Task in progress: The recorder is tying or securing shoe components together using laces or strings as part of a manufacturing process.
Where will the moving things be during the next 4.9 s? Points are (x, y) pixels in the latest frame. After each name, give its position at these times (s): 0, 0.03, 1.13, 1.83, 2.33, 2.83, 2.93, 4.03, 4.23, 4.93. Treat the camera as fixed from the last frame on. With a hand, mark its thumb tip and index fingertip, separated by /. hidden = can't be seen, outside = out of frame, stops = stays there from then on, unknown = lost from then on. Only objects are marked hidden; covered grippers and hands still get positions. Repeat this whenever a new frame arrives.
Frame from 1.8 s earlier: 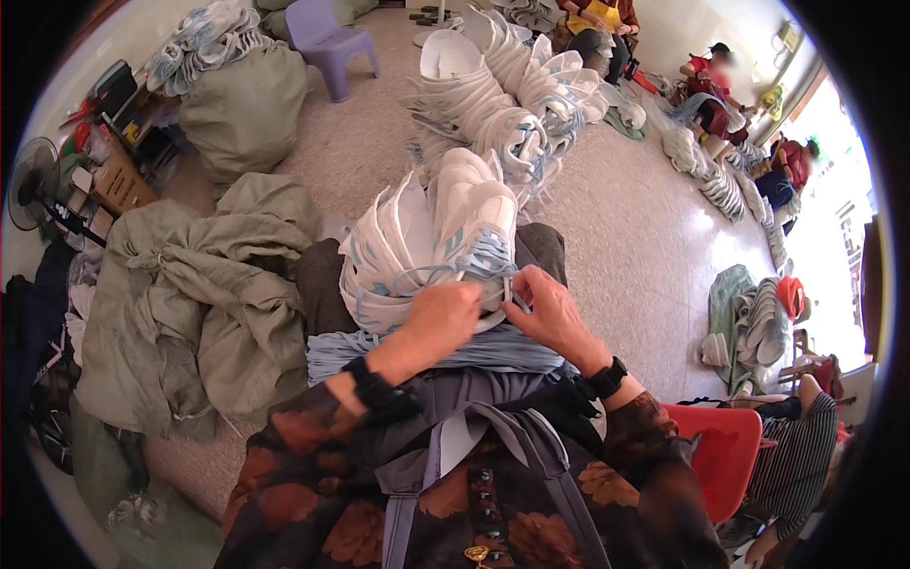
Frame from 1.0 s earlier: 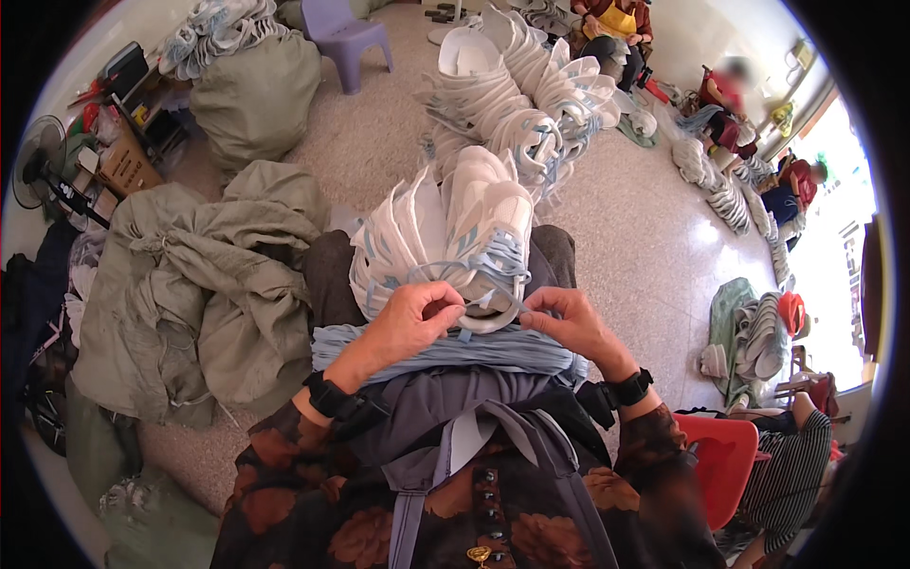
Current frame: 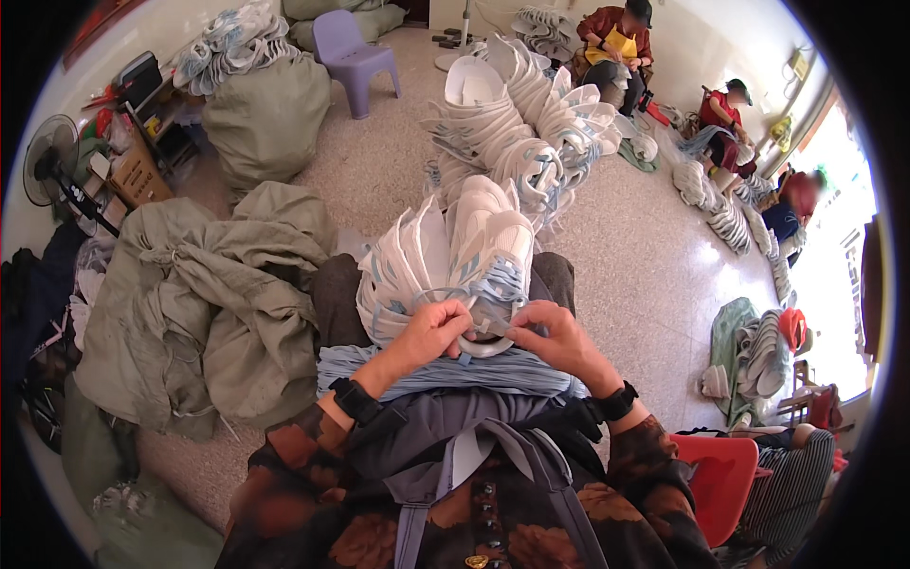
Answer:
light blue shoelace: (496, 287) (496, 287) (491, 292) (492, 285) (478, 279) (496, 290) stops
left hand: (469, 314)/(469, 325) (470, 315)/(470, 327) (446, 340)/(444, 350) (471, 313)/(468, 291) (469, 300)/(465, 292) (471, 297)/(465, 291) (472, 291)/(467, 286) (467, 273)/(469, 267) (466, 275)/(469, 268) (468, 301)/(470, 283)
right hand: (513, 333)/(522, 329) (512, 337)/(522, 332) (507, 332)/(526, 323) (509, 312)/(508, 301) (483, 311)/(480, 302) (557, 354)/(561, 352) (554, 357)/(558, 354) (565, 345)/(565, 353) (555, 357)/(555, 370) (556, 332)/(556, 330)

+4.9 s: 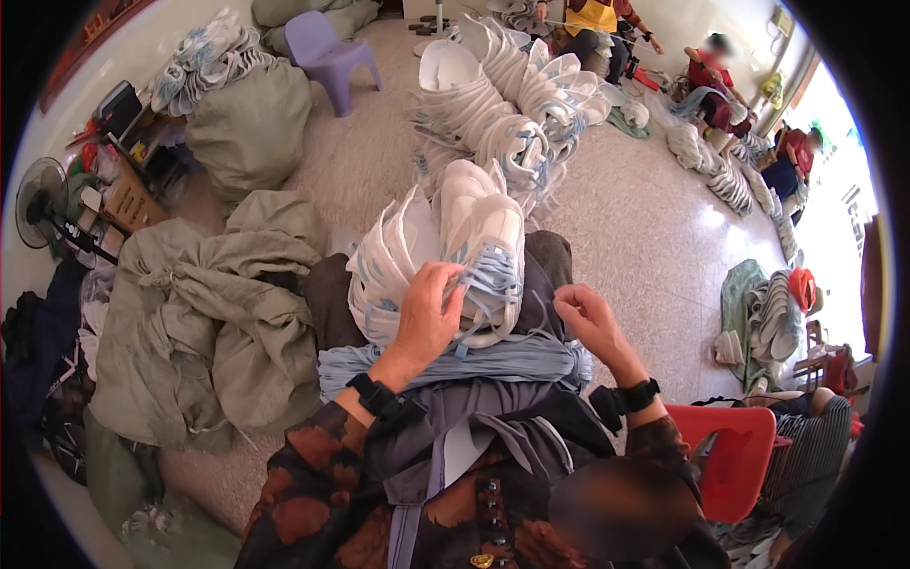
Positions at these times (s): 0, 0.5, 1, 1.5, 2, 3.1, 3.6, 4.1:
left hand: (459, 290)/(458, 272) (371, 311)/(351, 289) stops
right hand: (555, 313)/(556, 310) (529, 267)/(529, 266) (532, 277)/(531, 276) stops

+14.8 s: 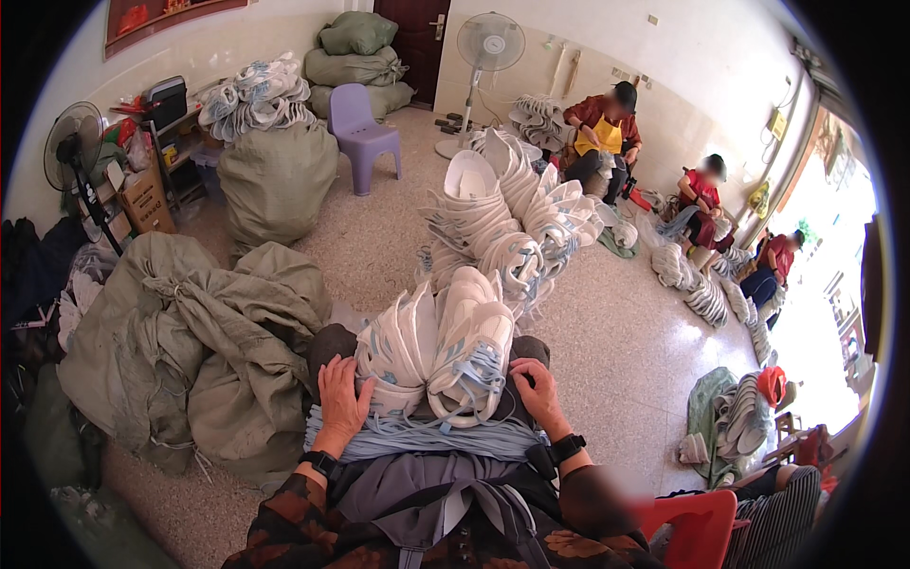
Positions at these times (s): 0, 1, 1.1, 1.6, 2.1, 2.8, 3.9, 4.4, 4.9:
white shoe upper with blue stripes: (473, 363) (468, 365) (467, 366) (477, 366) (479, 367) (423, 329) (329, 306) (393, 315) (404, 323)
light blue shoelace: (479, 367) (479, 367) (479, 367) (468, 365) (469, 361) (398, 310) hidden hidden hidden
white shoe upper with blue stripes: hidden hidden hidden hidden hidden (476, 312) (500, 295) (478, 331) (474, 328)
nested stack of white shoe uppers: (397, 351) (397, 351) (397, 351) (397, 351) (397, 351) (379, 337) (364, 340) (392, 328) (401, 326)
right hand: (517, 375)/(515, 372) (499, 383)/(500, 370) (499, 382)/(499, 372) (509, 383)/(506, 381) (501, 392)/(490, 390) (468, 302)/(455, 309) (537, 260)/(527, 247) (518, 301)/(511, 300) (518, 356)/(519, 358)

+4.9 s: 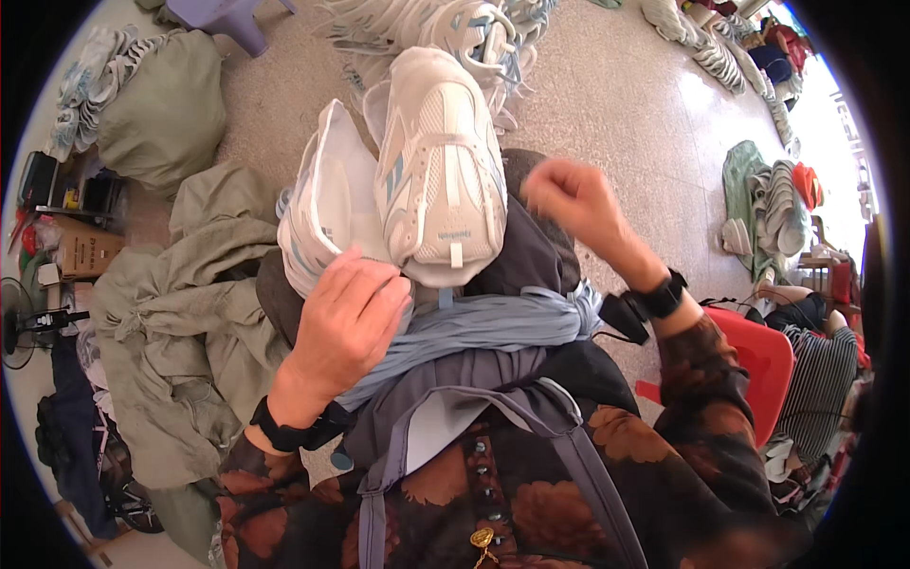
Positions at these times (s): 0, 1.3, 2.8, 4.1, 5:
white shoe upper with blue stripes: (441, 171) (441, 171) (451, 169) (453, 195) (447, 194)
light blue shoelace: hidden (383, 302) (526, 209) (497, 185) (494, 193)
nested stack of white shoe uppers: (327, 235) (335, 252) stops
left hand: (403, 308)/(404, 289) (180, 316)/(175, 338) (484, 253)/(467, 205) (502, 259)/(490, 199) (494, 257)/(488, 209)
right hand: (525, 196)/(527, 195) (590, 286)/(596, 311) (538, 208)/(536, 216) (519, 198)/(510, 190) (497, 203)/(519, 195)

